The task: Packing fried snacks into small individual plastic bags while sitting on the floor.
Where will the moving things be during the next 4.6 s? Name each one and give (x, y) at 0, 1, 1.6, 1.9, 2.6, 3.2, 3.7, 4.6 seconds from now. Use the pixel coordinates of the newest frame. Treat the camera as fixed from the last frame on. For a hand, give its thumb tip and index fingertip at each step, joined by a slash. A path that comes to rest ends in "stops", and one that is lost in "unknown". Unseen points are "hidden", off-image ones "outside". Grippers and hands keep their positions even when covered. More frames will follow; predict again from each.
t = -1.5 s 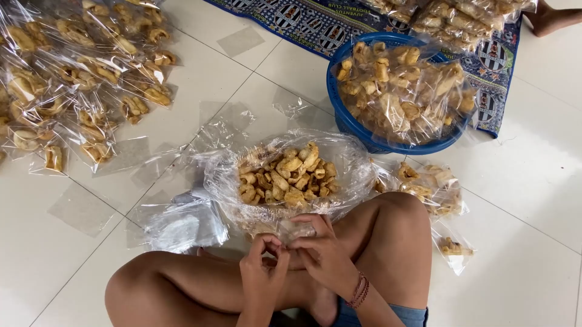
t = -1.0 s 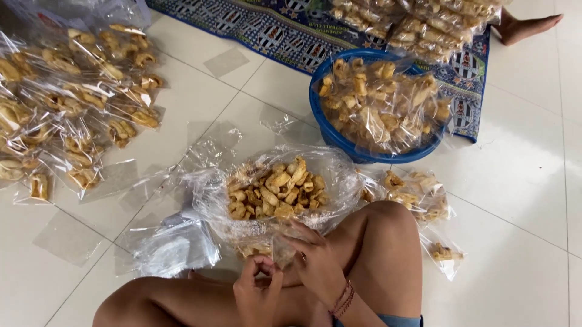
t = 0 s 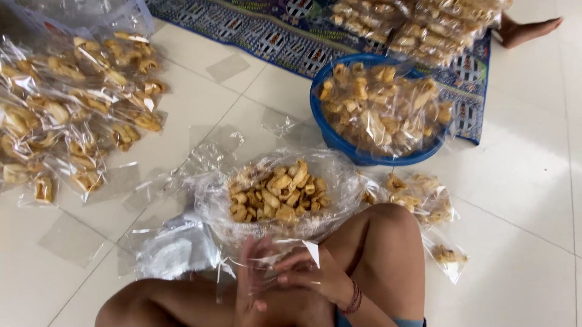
small clear plastic bag: (268, 268) (215, 286) (223, 279) (226, 273) (239, 278) (234, 276) stops
long curved fried snack: (299, 174) (293, 177) (308, 190) (289, 262) (250, 280) (235, 275) (226, 275) (218, 275)
wide puffy fried snack: hidden hidden hidden hidden hidden (285, 196) (294, 195) (252, 275)
left hand: (260, 314)/(252, 238) (195, 285)/(203, 241) (199, 272)/(214, 233) (201, 263)/(215, 241) (227, 268)/(234, 244) (224, 266)/(234, 246) (214, 269)/(228, 241) (235, 272)/(229, 243)
right hand: (280, 281)/(277, 269) (304, 192)/(298, 183) (308, 193)/(309, 189) (316, 267)/(314, 252) (283, 285)/(280, 258) (291, 235)/(287, 227) (304, 195)/(301, 189) (273, 287)/(272, 268)

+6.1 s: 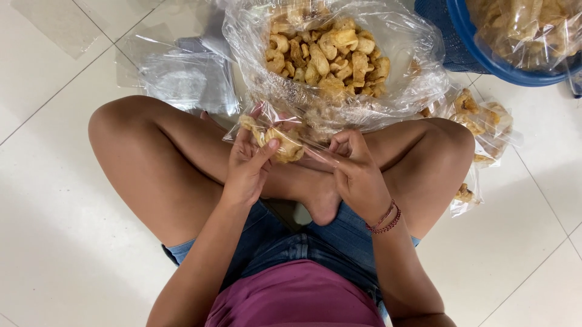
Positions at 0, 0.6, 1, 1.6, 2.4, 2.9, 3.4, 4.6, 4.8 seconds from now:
small clear plastic bag: (277, 138) (295, 145) (297, 147) (301, 150) (295, 138) (402, 82) outside hidden hidden
long curved fried snack: (259, 134) (275, 133) (277, 141) (291, 156) (288, 146) (396, 88) outside hidden hidden
wide puffy fried snack: (286, 146) (307, 148) (306, 151) (311, 146) (301, 130) (418, 75) outside hidden hidden
left hand: (278, 140)/(261, 108) (286, 139)/(284, 113) (273, 132)/(277, 112) (283, 138)/(280, 115) (288, 127)/(266, 99) (284, 131)/(276, 90) (209, 103)/(209, 85) (208, 77)/(178, 49) (209, 96)/(182, 50)
right hand: (335, 152)/(308, 149) (322, 156)/(333, 146) (326, 157)/(334, 150) (328, 153)/(336, 143) (392, 146)/(391, 144) (439, 104)/(435, 98) outside (398, 76)/(388, 81) (391, 70)/(385, 73)

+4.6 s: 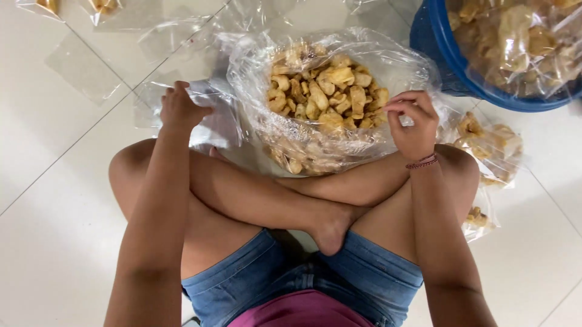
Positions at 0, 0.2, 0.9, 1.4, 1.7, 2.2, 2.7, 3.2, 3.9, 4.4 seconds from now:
small clear plastic bag: hidden hidden (194, 54) (239, 83) (308, 223) (272, 264) (272, 179) (289, 186) (253, 139) (250, 124)
left hand: (214, 111)/(187, 88) (216, 128)/(191, 87) (181, 51)/(166, 45) (217, 92)/(223, 100) (286, 212)/(296, 212) (289, 220)/(301, 216) (265, 193)/(278, 134) (272, 183)/(287, 130) (228, 121)/(249, 97) (231, 116)/(254, 103)
right hand: (393, 105)/(382, 110) (386, 98)/(379, 103) (392, 100)/(389, 101) (373, 114)/(378, 104) (298, 226)/(292, 202) (310, 255)/(292, 247) (308, 209)/(295, 203) (303, 212)/(282, 189) (301, 205)/(291, 188) (348, 89)/(343, 71)

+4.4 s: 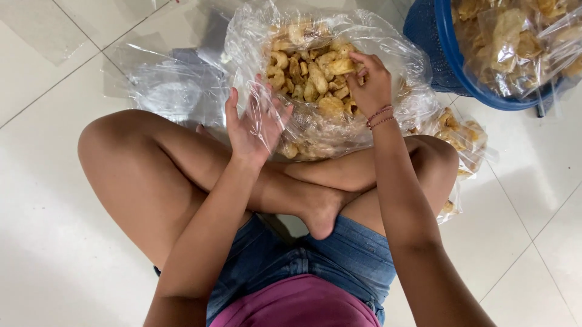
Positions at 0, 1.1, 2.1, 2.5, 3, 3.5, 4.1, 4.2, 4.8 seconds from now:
small clear plastic bag: (255, 100) (241, 92) (253, 96) (257, 97) (268, 103) (288, 116) (323, 119) (324, 123) (323, 131)
curled fried snack: (340, 66) (231, 90) (238, 88) (238, 89) (250, 94) (273, 105) (318, 104) (318, 109) (305, 115)
crescent fried snack: hidden (352, 86) (288, 133) (303, 128) (311, 135) (325, 146) (347, 143) (351, 138) (358, 140)
left hand: (236, 90)/(259, 77) (238, 92)/(251, 90) (258, 95)/(268, 96) (270, 96)/(277, 101) (285, 104)/(307, 105) (297, 117)/(324, 127) (342, 122)/(357, 128) (341, 126)/(355, 129) (337, 140)/(323, 157)
right hand: (350, 74)/(348, 54) (343, 86)/(347, 78) (302, 146)/(300, 127) (319, 139)/(320, 121) (327, 147)/(330, 133) (344, 147)/(347, 132) (357, 150)/(364, 135) (363, 145)/(370, 131) (361, 150)/(373, 143)

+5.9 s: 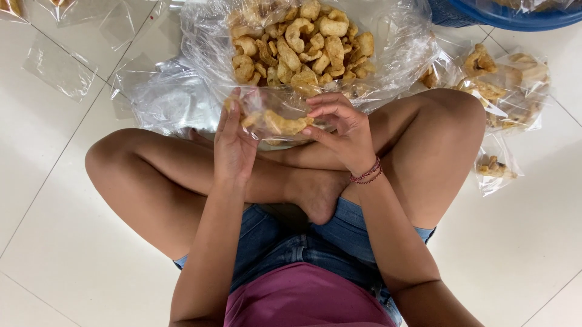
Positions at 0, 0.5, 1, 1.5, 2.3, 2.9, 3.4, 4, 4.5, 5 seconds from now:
small clear plastic bag: (268, 116) (274, 114) (275, 118) (277, 125) (289, 116) outside outside hidden hidden hidden
curled fried snack: (241, 114) (247, 121) (254, 122) (249, 114) (266, 117) outside hidden hidden hidden hidden
crescent fried snack: (286, 124) (294, 105) (287, 105) (271, 108) (288, 107) outside hidden hidden hidden hidden
left hand: (234, 105)/(237, 90) (262, 115)/(257, 92) (270, 116)/(269, 97) (286, 126)/(274, 105) (287, 122)/(291, 116) (178, 129)/(184, 105) (167, 127)/(176, 110) (197, 94)/(172, 63) (228, 129)/(227, 108) (216, 109)/(209, 100)
right hand: (300, 129)/(309, 116) (314, 114)/(321, 103) (300, 121)/(308, 115) (294, 139)/(286, 134) (320, 127)/(321, 105) outside outside outside (379, 42)/(376, 38) (336, 77)/(336, 59)

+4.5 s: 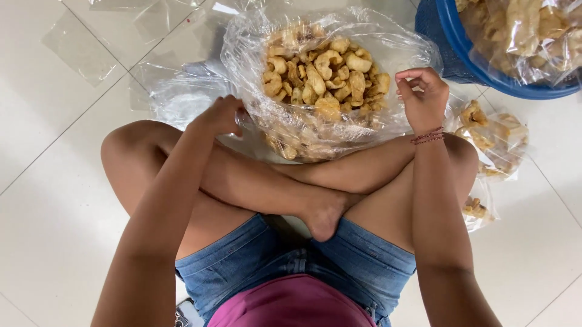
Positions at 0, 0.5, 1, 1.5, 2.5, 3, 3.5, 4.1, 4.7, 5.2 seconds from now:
small clear plastic bag: hidden (244, 97) (290, 127) (308, 119) (324, 113) (327, 116) (316, 139) (316, 145) (294, 160) (297, 186)
left hand: (238, 133)/(239, 113) (245, 112)/(239, 103) (279, 129)/(264, 119) (310, 138)/(300, 126) (319, 140)/(318, 130) (327, 146)/(323, 135) (305, 135)/(304, 133) (307, 139)/(307, 137) (288, 142)/(288, 141) (288, 160)/(290, 154)
right hand: (399, 81)/(398, 77) (362, 104)/(365, 88) (333, 129)/(331, 127) (320, 141)/(326, 137) (326, 139)/(324, 136) (323, 140)/(320, 141) (336, 131)/(336, 131) (332, 131)/(345, 130) (319, 154)/(299, 157) (303, 161)/(297, 153)

